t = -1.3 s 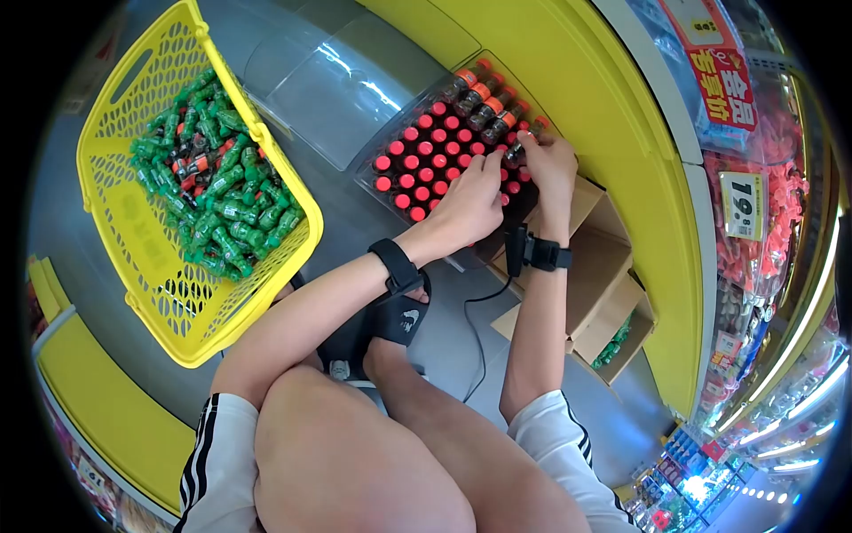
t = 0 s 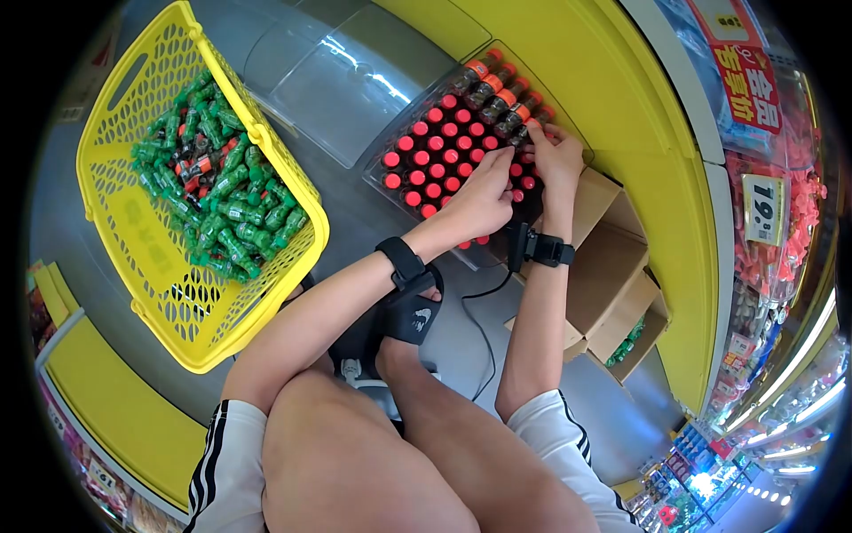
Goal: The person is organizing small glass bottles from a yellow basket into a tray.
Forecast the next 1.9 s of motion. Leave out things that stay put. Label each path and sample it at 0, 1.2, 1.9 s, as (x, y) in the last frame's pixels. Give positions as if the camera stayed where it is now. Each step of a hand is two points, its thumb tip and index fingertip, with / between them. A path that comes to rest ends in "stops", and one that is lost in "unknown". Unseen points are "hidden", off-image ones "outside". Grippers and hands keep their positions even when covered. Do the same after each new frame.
left hand: (501, 186)/(510, 143) (513, 175)/(510, 147) (507, 183)/(511, 177)
right hand: (529, 119)/(542, 126) (537, 119)/(544, 125) (510, 125)/(523, 150)

